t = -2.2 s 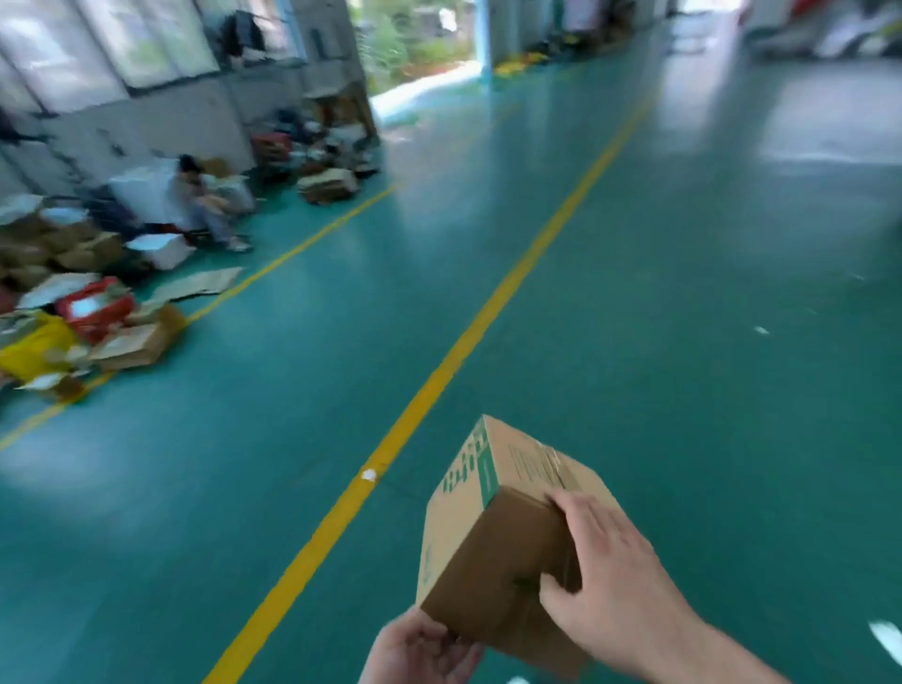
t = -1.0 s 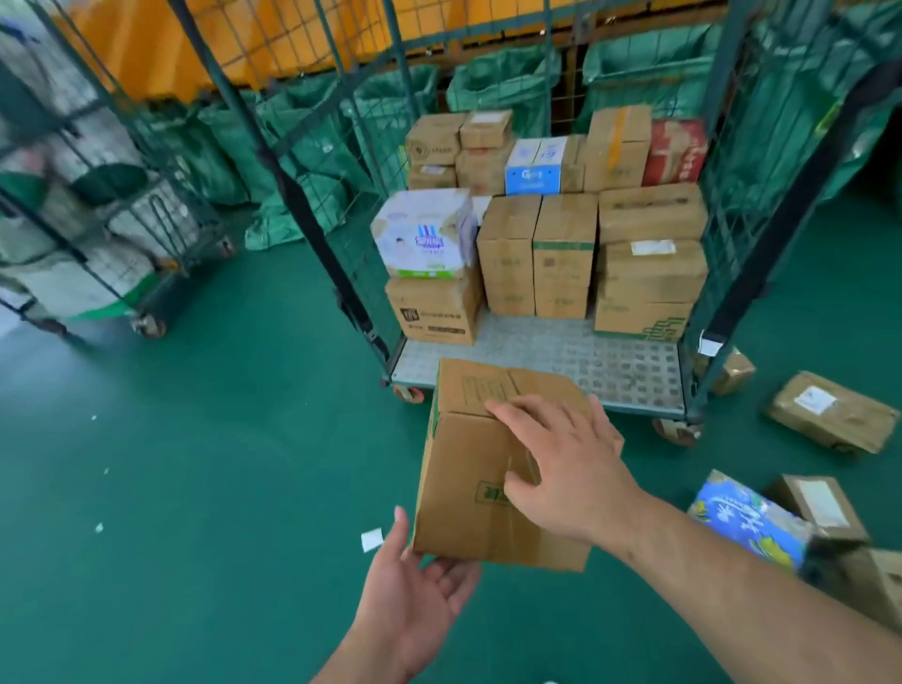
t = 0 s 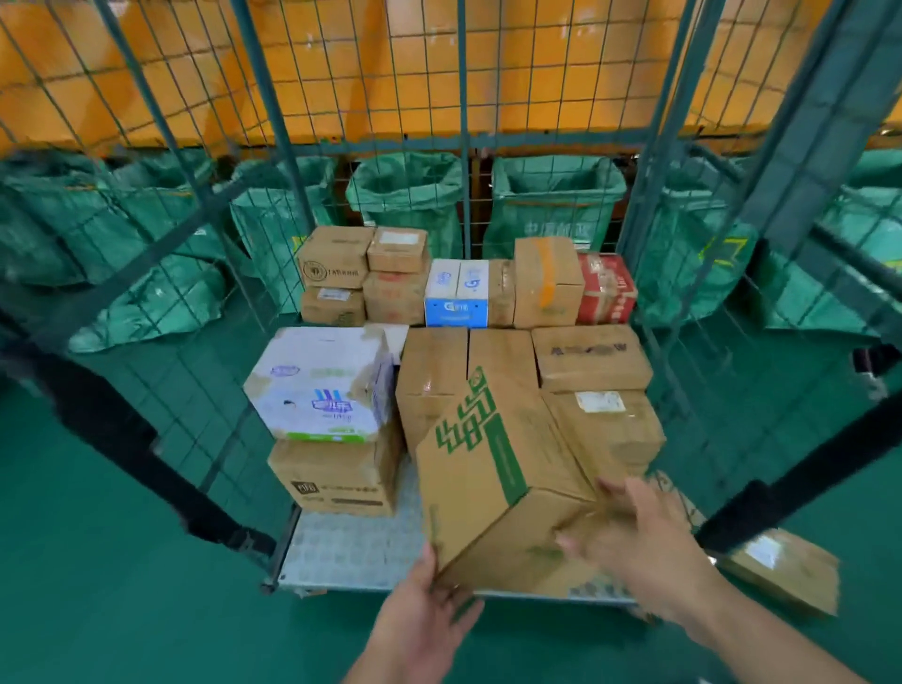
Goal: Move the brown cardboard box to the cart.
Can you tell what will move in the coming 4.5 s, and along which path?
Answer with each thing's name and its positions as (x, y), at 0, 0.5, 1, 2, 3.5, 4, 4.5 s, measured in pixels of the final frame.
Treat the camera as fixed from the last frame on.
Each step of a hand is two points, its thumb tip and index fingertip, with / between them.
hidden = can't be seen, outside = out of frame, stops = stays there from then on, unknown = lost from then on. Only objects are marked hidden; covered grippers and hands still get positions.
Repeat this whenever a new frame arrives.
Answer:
brown cardboard box with green print: (510, 482) (488, 353) (454, 303) (405, 280) (467, 329) hidden hidden
left hand: (429, 548)/(455, 546) (401, 442)/(424, 441) (410, 357)/(424, 392) (391, 319)/(395, 321) (598, 473)/(598, 486) outside outside
right hand: (555, 547)/(591, 484) (520, 374)/(531, 386) (481, 336)/(501, 334) (443, 313)/(452, 310) (674, 559)/(660, 553) outside unknown

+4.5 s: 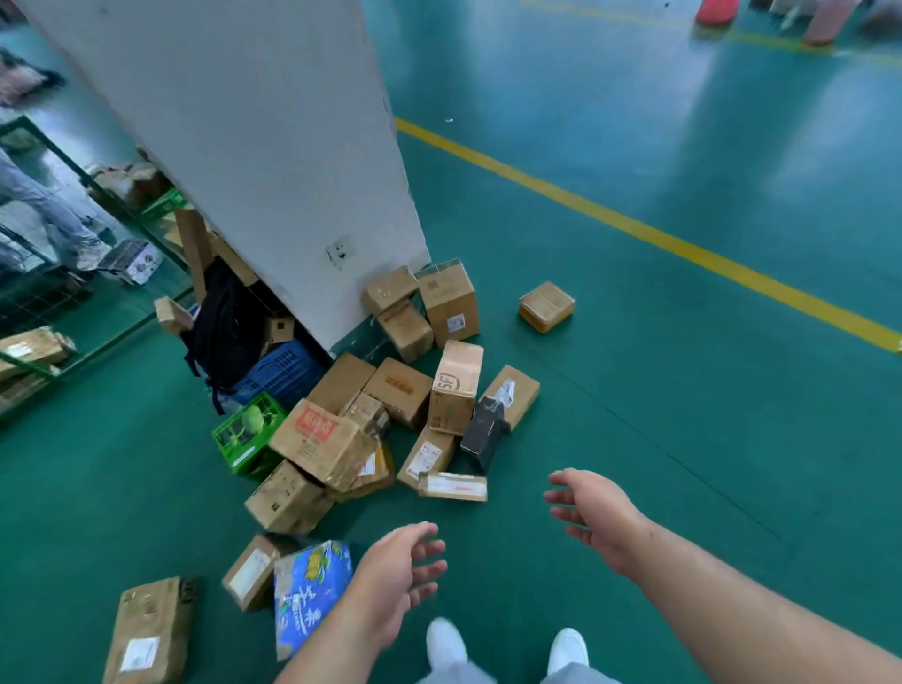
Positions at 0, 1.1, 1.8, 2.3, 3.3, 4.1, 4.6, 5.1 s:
small flat cardboard box with yellow tape: (547, 306) (547, 306) (547, 306) (547, 306) (565, 284) (854, 282) outside outside
left hand: (427, 533)/(439, 540) (568, 245)/(572, 255) (579, 184)/(580, 195) (531, 227)/(532, 228) (553, 247)/(556, 247) (852, 211)/(850, 229) outside outside
right hand: (557, 477)/(548, 484) (676, 257)/(667, 267) (671, 201)/(664, 210) (592, 246)/(588, 252) (581, 264)/(574, 272) outside outside outside

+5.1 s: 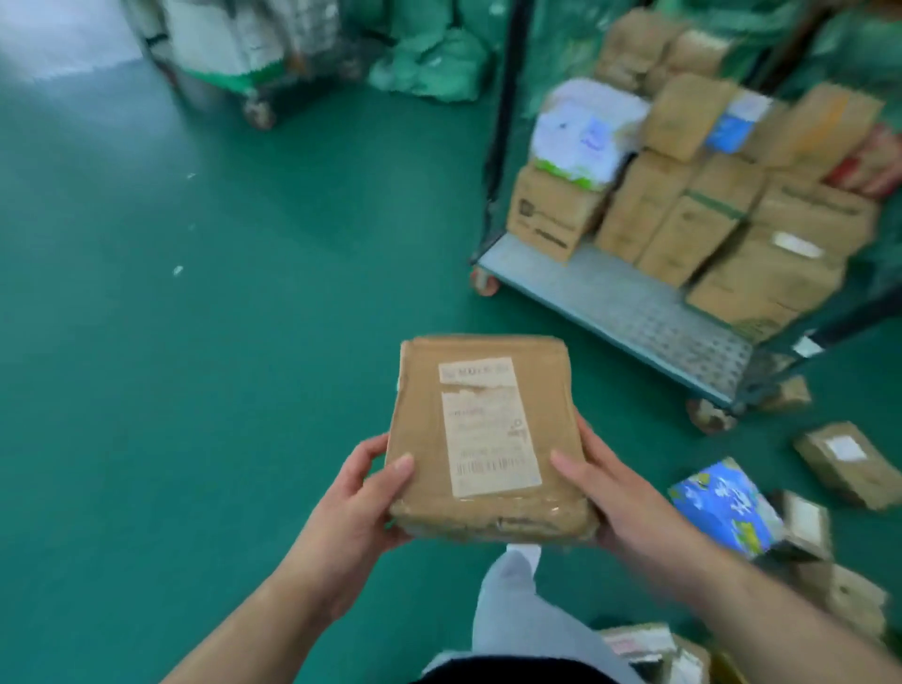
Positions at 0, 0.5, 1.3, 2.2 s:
small flat cardboard box with yellow tape: (486, 434) (705, 293) (696, 170) (754, 143)
left hand: (420, 469)/(414, 451) (700, 250)/(667, 265) (685, 108)/(659, 146) (699, 114)/(697, 132)
right hand: (539, 457)/(554, 405) (769, 310)/(737, 317) (723, 163)/(718, 200) (783, 139)/(773, 150)

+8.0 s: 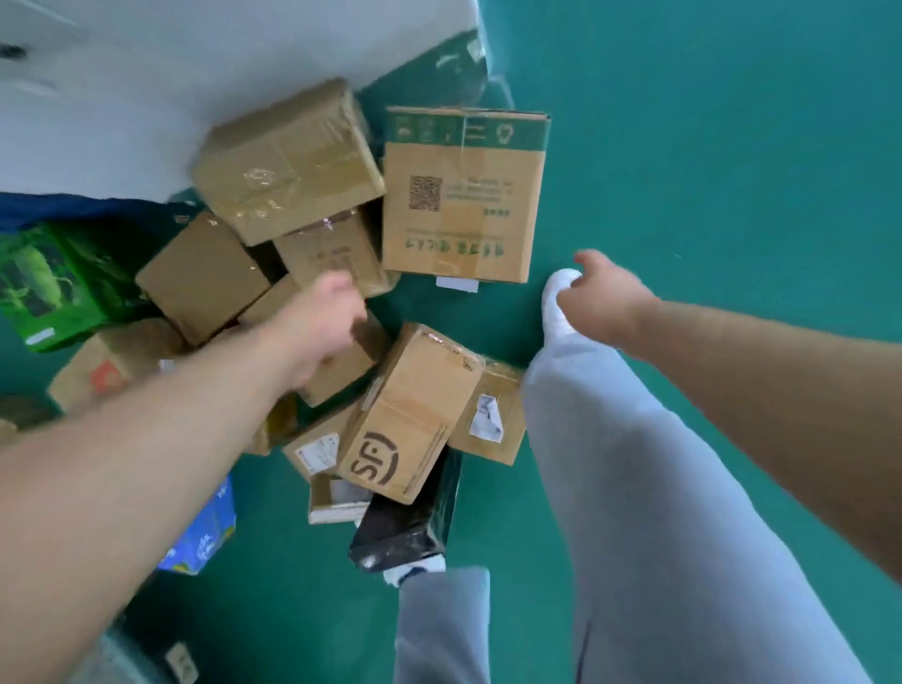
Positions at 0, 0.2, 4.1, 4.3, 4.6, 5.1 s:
large cardboard box with green stripe and QR code: (464, 195) (464, 194) hidden outside outside outside

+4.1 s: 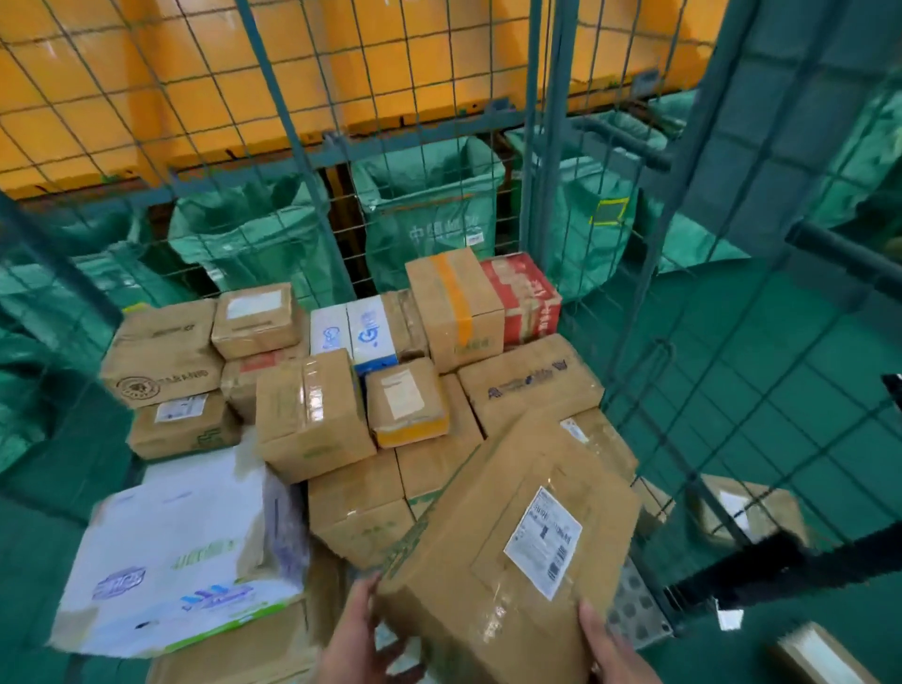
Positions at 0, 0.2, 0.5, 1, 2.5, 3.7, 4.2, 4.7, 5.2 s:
large cardboard box with green stripe and QR code: hidden (536, 502) (548, 429) (543, 352) (489, 352) stops

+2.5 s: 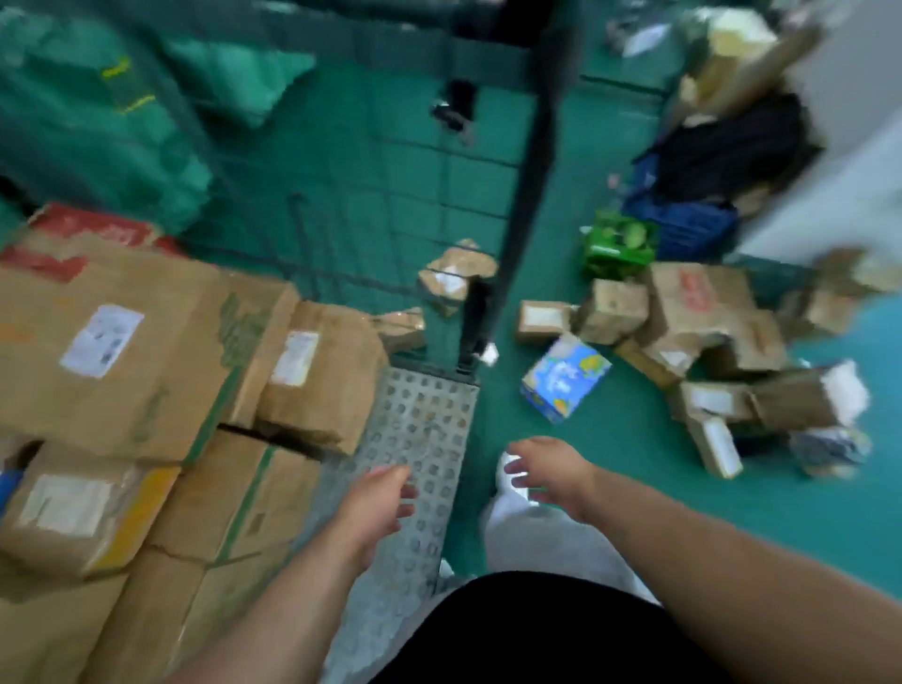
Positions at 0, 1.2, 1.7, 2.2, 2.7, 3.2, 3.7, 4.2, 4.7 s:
cardboard box with red fragile stamp: (684, 310) (684, 310) (684, 310) (687, 304) (766, 308) (848, 323) (731, 336) (519, 444) (357, 414)
left hand: (407, 467)/(413, 476) (802, 363)/(793, 373) (722, 263)/(712, 270) (667, 272)/(662, 262) (714, 261)/(722, 272) (764, 298)/(768, 318) (644, 373)/(656, 381) (441, 548)/(451, 539) (315, 509)/(329, 510)
right hand: (509, 450)/(509, 458) outside (777, 335)/(769, 338) (694, 331)/(689, 329) (799, 354)/(796, 349) outside (822, 359)/(813, 344) (623, 433)/(599, 422) (444, 374)/(435, 367)

